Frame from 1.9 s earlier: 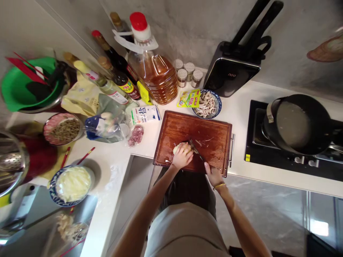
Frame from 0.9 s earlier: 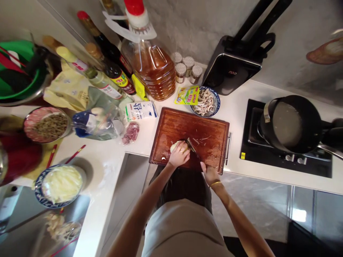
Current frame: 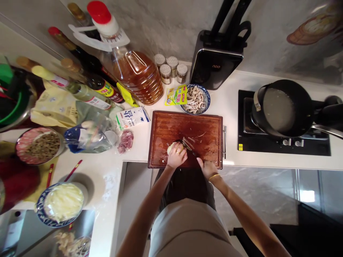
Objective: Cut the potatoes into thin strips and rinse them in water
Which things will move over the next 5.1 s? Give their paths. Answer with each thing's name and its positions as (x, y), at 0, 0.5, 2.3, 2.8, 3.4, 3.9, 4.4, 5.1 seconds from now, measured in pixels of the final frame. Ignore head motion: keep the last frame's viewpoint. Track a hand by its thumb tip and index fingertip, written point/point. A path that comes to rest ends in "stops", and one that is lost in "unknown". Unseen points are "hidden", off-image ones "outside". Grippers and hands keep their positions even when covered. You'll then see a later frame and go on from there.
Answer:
black kitchen knife: (191, 149) (191, 149) hidden (190, 149) (190, 149) (189, 139) (189, 153) (194, 143)
left hand: (185, 154)/(187, 149) (185, 154)/(187, 148) (185, 154)/(187, 149) (185, 154)/(187, 149) (185, 154)/(186, 150) (185, 154)/(185, 147) (182, 152)/(182, 148) (185, 151)/(186, 142)

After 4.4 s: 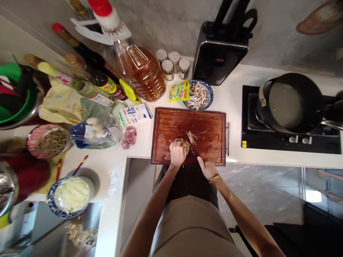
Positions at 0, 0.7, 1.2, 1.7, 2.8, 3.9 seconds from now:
black kitchen knife: (191, 150) (197, 140) (191, 140) hidden (188, 141) (189, 142)
left hand: (185, 149)/(185, 145) (187, 148)/(188, 138) (190, 151)/(186, 139) (189, 151)/(183, 141) stops
right hand: (198, 157)/(197, 160) (205, 151)/(205, 165) (200, 150)/(200, 161) unknown

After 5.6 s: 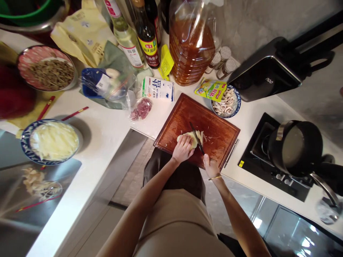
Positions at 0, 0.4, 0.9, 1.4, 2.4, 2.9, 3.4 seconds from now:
black kitchen knife: (198, 141) (196, 141) (198, 142) (198, 142) (198, 143) (214, 139) (216, 143)
left hand: (194, 150)/(193, 141) (194, 150)/(193, 142) (193, 150)/(193, 142) (194, 150)/(193, 143) (194, 150)/(193, 143) (195, 150)/(194, 141) (207, 133)/(206, 132)

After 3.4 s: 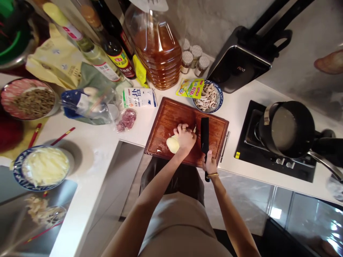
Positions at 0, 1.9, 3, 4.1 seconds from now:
black kitchen knife: (205, 138) hidden hidden (190, 141)
left hand: (193, 131)/(193, 130) (186, 145)/(188, 142) (186, 144)/(187, 145) (186, 143)/(187, 140)

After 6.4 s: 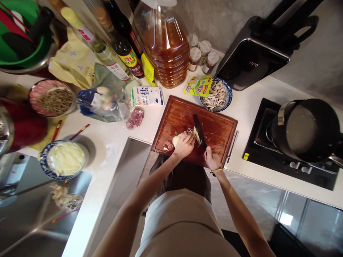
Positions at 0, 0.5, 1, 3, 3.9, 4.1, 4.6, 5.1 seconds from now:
black kitchen knife: (200, 133) (197, 134) (197, 133) hidden (188, 137) (190, 139) (190, 136) (192, 139)
left hand: (193, 143)/(197, 137) (193, 146)/(196, 141) (193, 144)/(196, 139) (189, 150)/(189, 142) (189, 150)/(188, 145) stops

